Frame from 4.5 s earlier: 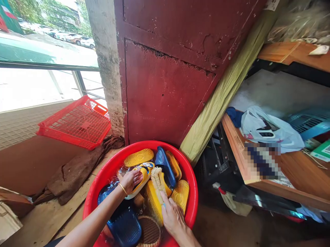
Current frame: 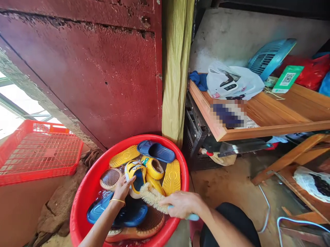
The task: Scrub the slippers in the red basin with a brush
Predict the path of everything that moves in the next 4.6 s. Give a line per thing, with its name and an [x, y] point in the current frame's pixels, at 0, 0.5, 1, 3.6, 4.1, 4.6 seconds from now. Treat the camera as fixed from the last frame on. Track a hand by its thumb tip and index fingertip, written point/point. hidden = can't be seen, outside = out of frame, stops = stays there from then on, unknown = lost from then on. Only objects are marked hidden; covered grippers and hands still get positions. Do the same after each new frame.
scrub brush with blue handle: [157, 199] [149, 181] [157, 175] [137, 199] [127, 189] [134, 191]
yellow cartoon slipper with blue insole: [136, 178] [137, 172] [143, 179] stops
dark blue slide slipper: [117, 210] [117, 210] [124, 219] [126, 185] [124, 187] [123, 189]
left hand: [137, 176]/[135, 175] [141, 181]/[138, 178] [110, 206]/[112, 193] [128, 183]/[131, 179] unknown
right hand: [172, 214]/[161, 212] [160, 194]/[152, 183] [162, 189]/[156, 180] [152, 221]/[144, 208] [138, 207]/[134, 198] [145, 215]/[140, 199]

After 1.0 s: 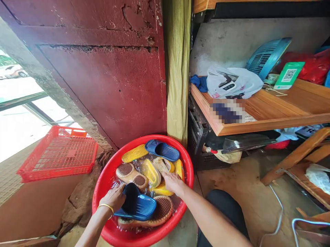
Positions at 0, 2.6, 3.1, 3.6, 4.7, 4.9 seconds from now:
scrub brush with blue handle: [163, 169] [146, 189] [137, 180] [143, 182] [150, 174] [147, 162]
dark blue slide slipper: [135, 204] [139, 174] [137, 176] [136, 178] [141, 169] [143, 169]
left hand: [123, 195]/[124, 186] [137, 175]/[140, 173] unknown
right hand: [167, 182]/[162, 174] [160, 209]/[152, 197] [147, 195]/[143, 188] [153, 203]/[148, 190] [169, 189]/[159, 179] [159, 178]/[153, 170]

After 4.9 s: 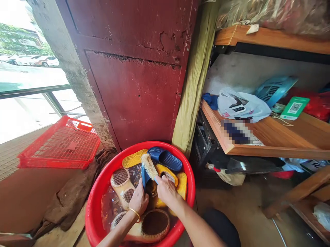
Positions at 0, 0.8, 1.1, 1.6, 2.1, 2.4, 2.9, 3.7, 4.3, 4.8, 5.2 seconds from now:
scrub brush with blue handle: [151, 169] [158, 183] [155, 166] [142, 184] [155, 161] [149, 164] [160, 157] [152, 181] [152, 187] [160, 182] [163, 172]
dark blue slide slipper: [145, 176] [142, 178] [148, 179] [148, 170] [150, 176] [145, 175] [141, 168] [126, 171] stops
beige slipper with brown sole pads: [142, 226] [142, 226] [142, 226] [142, 226] [142, 226] [142, 226] [142, 226] [142, 226] [142, 226] [147, 224] [143, 198]
left hand: [145, 195]/[144, 179] [139, 192]/[141, 183] [152, 198]/[148, 179] [153, 195]/[148, 185] [152, 195]/[143, 181] [147, 188]/[138, 177] [132, 170]/[141, 169] [135, 203]/[133, 188] unknown
right hand: [161, 188]/[156, 179] [174, 203]/[166, 196] [167, 184]/[162, 175] [159, 205]/[152, 194] [166, 179]/[162, 171] [160, 186]/[156, 174] [171, 179]/[166, 169] [164, 198]/[160, 194] [167, 199]/[163, 198] [173, 195]/[169, 192] [176, 183]/[172, 181]

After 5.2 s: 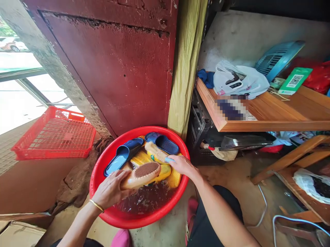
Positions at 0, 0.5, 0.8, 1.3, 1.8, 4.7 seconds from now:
scrub brush with blue handle: [158, 153] [155, 153] [148, 156] [143, 163] [146, 158] [141, 192]
beige slipper with brown sole pads: [138, 176] [140, 175] [138, 180] [139, 177] [138, 176] [136, 167]
left hand: [132, 190]/[132, 174] [130, 193]/[127, 175] [129, 178]/[130, 181] [136, 194]/[129, 174] [137, 186]/[125, 167] [130, 168]/[136, 168]
right hand: [170, 162]/[167, 161] [165, 165]/[162, 161] [160, 178]/[155, 167] [158, 182]/[152, 171] [158, 177]/[152, 167] [157, 212]/[151, 207]

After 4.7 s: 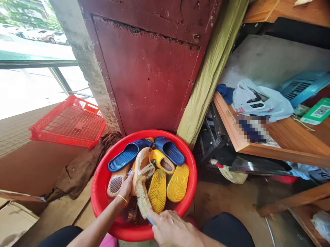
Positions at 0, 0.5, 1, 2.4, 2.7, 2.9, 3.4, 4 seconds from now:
scrub brush with blue handle: [144, 201] [154, 177] [155, 183] [176, 181] [170, 180] [166, 175] [165, 174] [163, 184]
yellow cartoon slipper with blue insole: [136, 173] [136, 173] [136, 173] [136, 173] [136, 173] [136, 173] [136, 173] [143, 167]
beige slipper with brown sole pads: [142, 172] [145, 172] [148, 173] [146, 155] [134, 149] [121, 151] [124, 154] [128, 157]
right hand: [159, 229]/[152, 221] [157, 196]/[154, 185] [164, 209]/[159, 193] [194, 195]/[186, 187] [187, 192]/[180, 186] [181, 185]/[175, 181] [179, 185]/[174, 183] [178, 199]/[173, 200]

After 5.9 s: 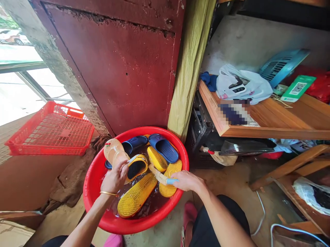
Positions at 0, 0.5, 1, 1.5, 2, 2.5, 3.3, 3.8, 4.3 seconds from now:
scrub brush with blue handle: [159, 176] [162, 174] [150, 160] [142, 179] [136, 168] [154, 151] [147, 172] [141, 176] [151, 177]
yellow cartoon slipper with blue insole: [135, 168] [137, 184] [134, 177] [130, 171] [131, 170] [141, 173] [138, 166] [129, 159] [129, 154]
left hand: [127, 167]/[128, 164] [129, 189]/[131, 189] unknown
right hand: [174, 184]/[172, 185] [174, 180]/[174, 182] [159, 182]/[155, 171] [153, 210]/[146, 191] [151, 192]/[144, 176] [163, 172]/[159, 160] [151, 180]/[147, 173] [154, 196]/[147, 183] [164, 188]/[158, 185]

